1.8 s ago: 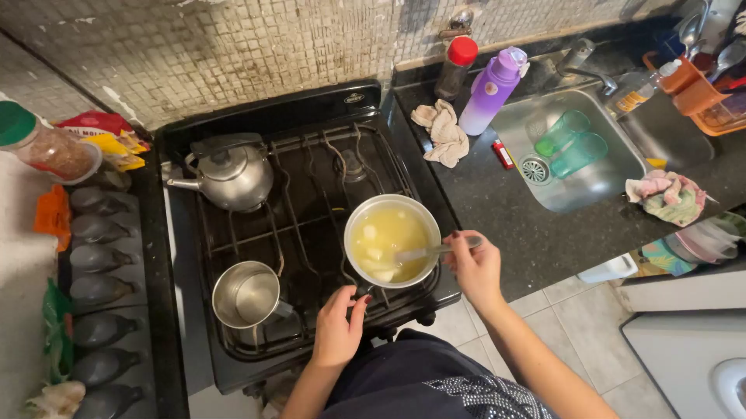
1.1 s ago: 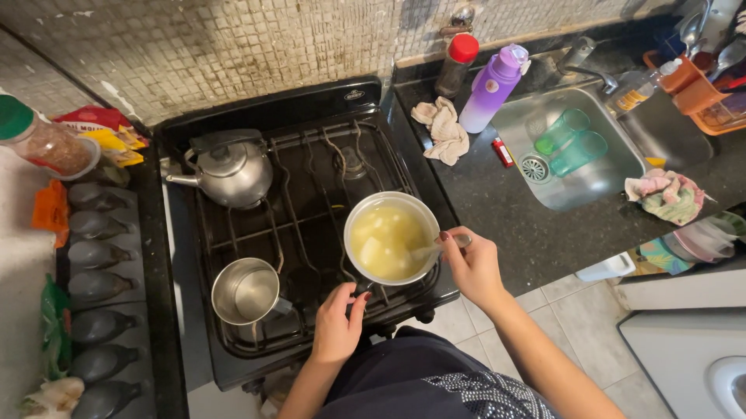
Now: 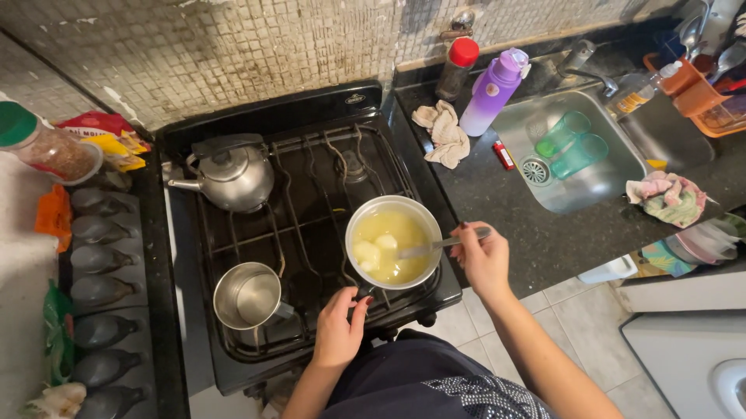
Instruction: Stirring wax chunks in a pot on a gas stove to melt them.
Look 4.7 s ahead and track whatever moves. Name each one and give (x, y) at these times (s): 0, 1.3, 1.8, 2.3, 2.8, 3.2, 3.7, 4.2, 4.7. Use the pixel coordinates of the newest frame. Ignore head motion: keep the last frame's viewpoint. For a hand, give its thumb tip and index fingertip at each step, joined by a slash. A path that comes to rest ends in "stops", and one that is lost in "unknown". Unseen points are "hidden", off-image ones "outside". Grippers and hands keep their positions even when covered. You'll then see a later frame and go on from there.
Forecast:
metal spoon: (436, 246) (432, 236) (429, 236) (435, 247) (433, 229) (434, 252) (427, 243) (434, 238) (428, 230)
right hand: (465, 226)/(455, 235) (454, 237)/(450, 236) (466, 229)/(457, 232) (445, 235)/(440, 241) (453, 233)/(451, 230) (457, 232)/(449, 239) (436, 242)/(436, 240) (472, 227)/(462, 232) (446, 240)/(445, 238)

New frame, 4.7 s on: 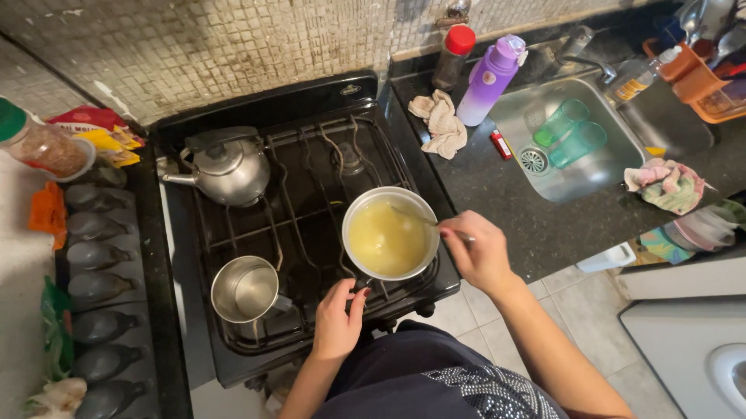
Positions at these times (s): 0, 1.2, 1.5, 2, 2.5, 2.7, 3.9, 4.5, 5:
metal spoon: (427, 221) (407, 251) (393, 253) (400, 261) (390, 245) (407, 237) (413, 272) (409, 267) (389, 249)
left hand: (364, 291)/(354, 281) (377, 287)/(369, 270) (396, 262)/(389, 251) (390, 266)/(372, 251) (381, 257)/(374, 262) (399, 241)/(397, 231) (402, 270)/(401, 268) (397, 266)/(398, 261) (384, 253)/(383, 251)
right hand: (445, 231)/(443, 229) (408, 253)/(412, 247) (407, 273)/(395, 244) (544, 238)/(549, 225) (528, 241)/(543, 227) (524, 242)/(539, 227) stops

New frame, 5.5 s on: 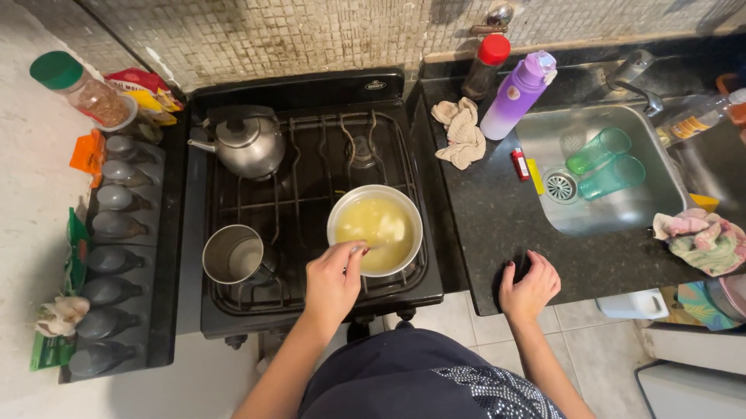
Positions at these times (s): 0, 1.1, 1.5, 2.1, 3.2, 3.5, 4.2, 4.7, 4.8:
metal spoon: (372, 247) (337, 232) (362, 258) (344, 224) (356, 250) (371, 254) (367, 233) (378, 260) (380, 256)
left hand: (359, 249)/(360, 244) (325, 241)/(326, 237) (351, 261)/(351, 257) (334, 231)/(335, 226) (349, 254)/(350, 248) (360, 255)/(362, 250) (364, 237)/(364, 231) (374, 260)/(374, 256) (385, 257)/(381, 255)
right hand: (510, 264)/(530, 252) (510, 263)/(530, 251) (509, 263)/(530, 250) (511, 264)/(531, 251) (511, 264)/(531, 252) (511, 265)/(531, 252) (512, 264)/(532, 252) (504, 261)/(520, 246) (451, 262)/(457, 241)

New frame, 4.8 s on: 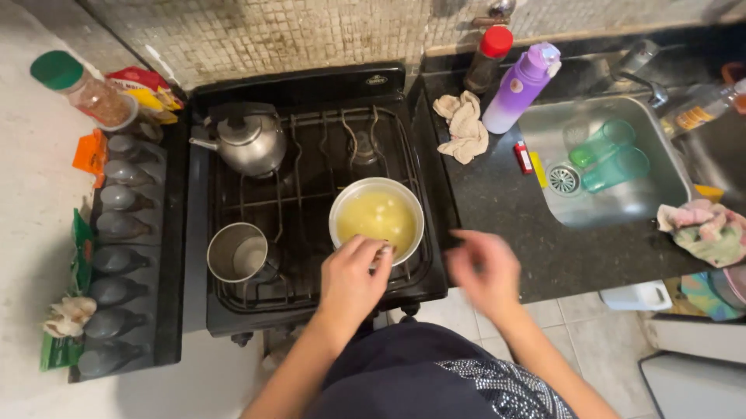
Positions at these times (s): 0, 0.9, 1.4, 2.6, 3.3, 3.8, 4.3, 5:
metal spoon: (385, 249) (384, 243) (403, 211) (351, 180) (343, 181) (343, 204) (331, 202) (328, 208)
left hand: (389, 250)/(385, 248) (329, 268)/(322, 254) (336, 271)/(329, 257) stops
right hand: (454, 255)/(461, 234) (386, 248)/(383, 239) (433, 217)/(429, 210) (347, 168)/(364, 175) (334, 172)/(353, 178) (341, 192)/(353, 193) (336, 188)/(350, 189) (323, 200)/(337, 198)

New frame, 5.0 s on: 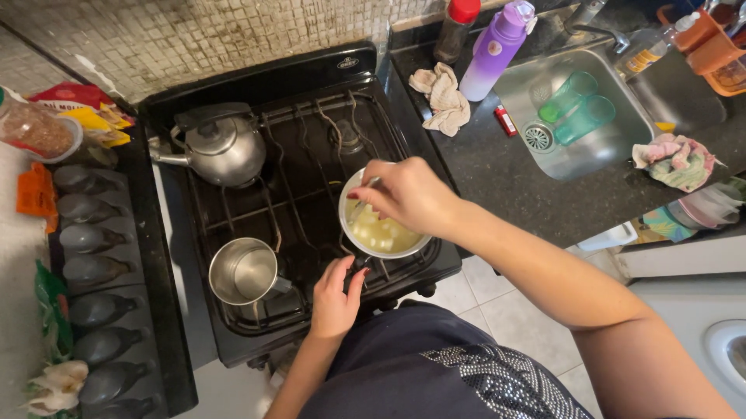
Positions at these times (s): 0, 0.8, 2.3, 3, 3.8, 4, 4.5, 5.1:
metal spoon: (361, 203) (396, 223) (400, 218) (410, 227) (429, 205) (431, 187) (428, 214) (427, 202)
right hand: (356, 195)/(367, 191) (402, 217)/(402, 212) (411, 216)/(406, 210) (419, 227)/(417, 222) (452, 182)/(447, 190) (475, 168)/(466, 176) (446, 194)/(440, 200) (438, 200)/(435, 198)

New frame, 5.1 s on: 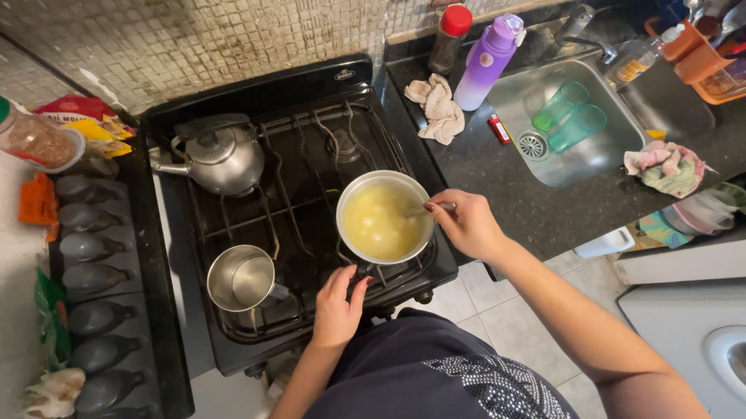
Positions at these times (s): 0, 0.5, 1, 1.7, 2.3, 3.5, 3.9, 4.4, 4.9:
metal spoon: (422, 209) (424, 189) (423, 211) (416, 235) (413, 211) (417, 228) (386, 212) (395, 224) (411, 204)
right hand: (432, 207)/(429, 206) (454, 182)/(447, 183) (448, 190)/(441, 198) (419, 237)/(417, 233) (422, 215)/(420, 210) (415, 235)/(418, 231) (387, 215)/(382, 211) (398, 222)/(397, 220) (412, 209)/(410, 203)

